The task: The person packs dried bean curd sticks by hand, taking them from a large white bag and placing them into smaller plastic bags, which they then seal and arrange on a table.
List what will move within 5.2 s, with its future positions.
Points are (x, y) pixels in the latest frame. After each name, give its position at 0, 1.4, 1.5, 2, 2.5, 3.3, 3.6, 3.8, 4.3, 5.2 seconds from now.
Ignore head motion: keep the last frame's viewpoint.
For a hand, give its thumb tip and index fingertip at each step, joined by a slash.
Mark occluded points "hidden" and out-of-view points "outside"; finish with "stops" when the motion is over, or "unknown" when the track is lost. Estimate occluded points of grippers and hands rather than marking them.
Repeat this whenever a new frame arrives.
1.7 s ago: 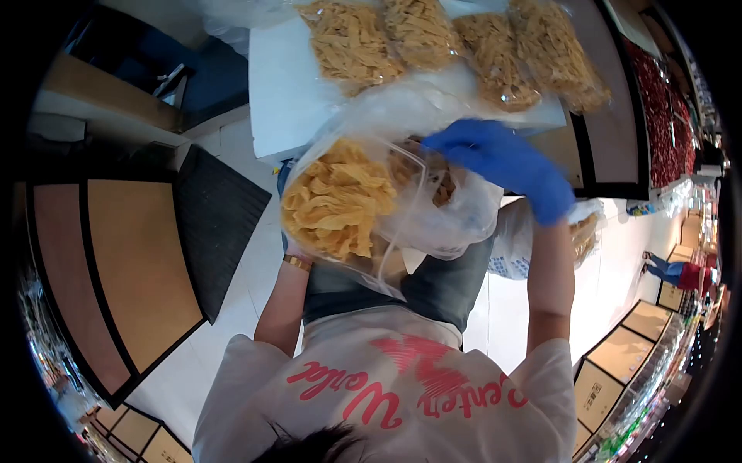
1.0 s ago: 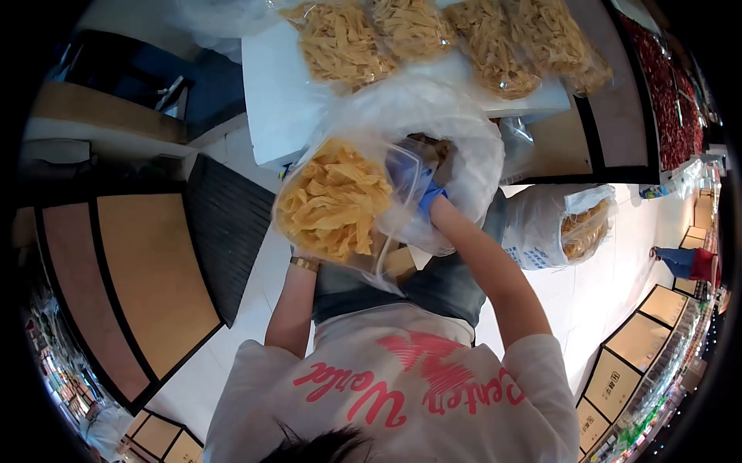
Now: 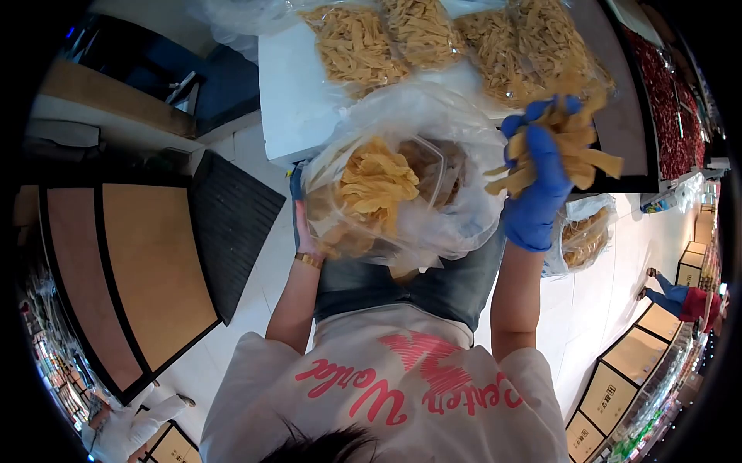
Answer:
small clear zip bag of bean curd sticks: hidden (366, 204) (364, 204) (369, 215) (376, 212) hidden hidden hidden (370, 188) (369, 191)
handful of dried bean curd sticks: (559, 145) (434, 172) (417, 178) (365, 208) hidden hidden hidden hidden hidden hidden
handful of dried bean curd sticks: hidden hidden hidden hidden hidden hidden hidden hidden (461, 174) (460, 138)
right hand: (509, 135)/(542, 102) (412, 190)/(403, 164) (401, 208)/(386, 186) (384, 231)/(340, 203) (407, 241)/(358, 204) (425, 196)/(417, 181) (422, 173)/(424, 153) (436, 174)/(428, 163) (447, 183)/(450, 159) (448, 164)/(451, 115)

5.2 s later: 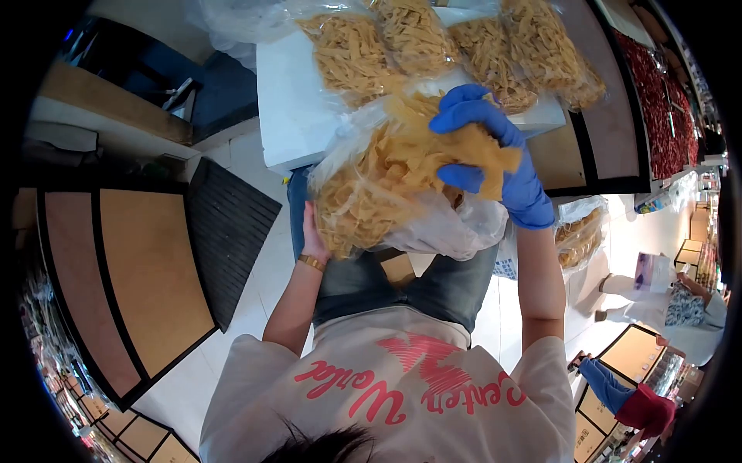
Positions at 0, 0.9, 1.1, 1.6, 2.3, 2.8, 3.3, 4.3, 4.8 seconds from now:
small clear zip bag of bean curd sticks: (365, 197) (370, 197) (367, 194) (367, 186) (367, 176) (361, 182) (368, 183) (344, 196) (336, 204)
handful of dried bean curd sticks: (454, 145) (425, 172) (416, 166) (423, 151) hidden hidden hidden hidden hidden
single bean curd strip: hidden hidden hidden hidden hidden (422, 91) (399, 91) stops
right hand: (443, 169)/(446, 123) (417, 196)/(384, 163) (415, 197)/(370, 163) (444, 165)/(411, 144) (494, 148)/(484, 131) (425, 163)/(405, 116) (470, 147)/(455, 123) (397, 182)/(396, 166) (349, 179)/(351, 176)

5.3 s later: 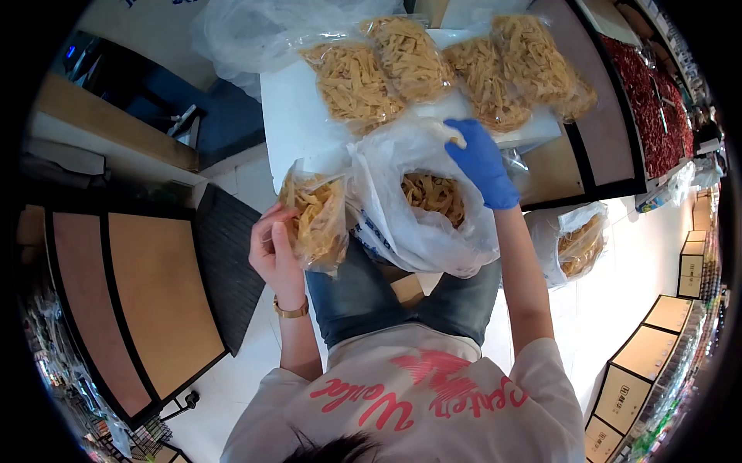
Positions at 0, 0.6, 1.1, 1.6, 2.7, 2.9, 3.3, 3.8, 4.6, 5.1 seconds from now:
small clear zip bag of bean curd sticks: (317, 218) (324, 217) (333, 216) (340, 216) (348, 219) (351, 223) (355, 232) (347, 247) (370, 243) (379, 262)
single bean curd strip: (403, 126) (403, 126) (410, 131) (434, 128) hidden hidden hidden hidden hidden hidden
left hand: (277, 220)/(286, 214) (294, 223)/(300, 217) (303, 224)/(310, 216) (311, 221)/(316, 212) (317, 224)/(322, 218) (319, 228)/(326, 221) (352, 247)/(333, 215) (325, 270)/(286, 192) (391, 265)/(326, 194) (391, 280)/(373, 210)
right hand: (456, 135)/(452, 120) (404, 169)/(394, 135) (424, 128)/(426, 114) (448, 141)/(448, 136) (428, 153)/(422, 142) (428, 136)/(425, 125) (373, 207)/(370, 190) (356, 224)/(346, 211) (397, 250)/(397, 208) (401, 252)/(386, 246)

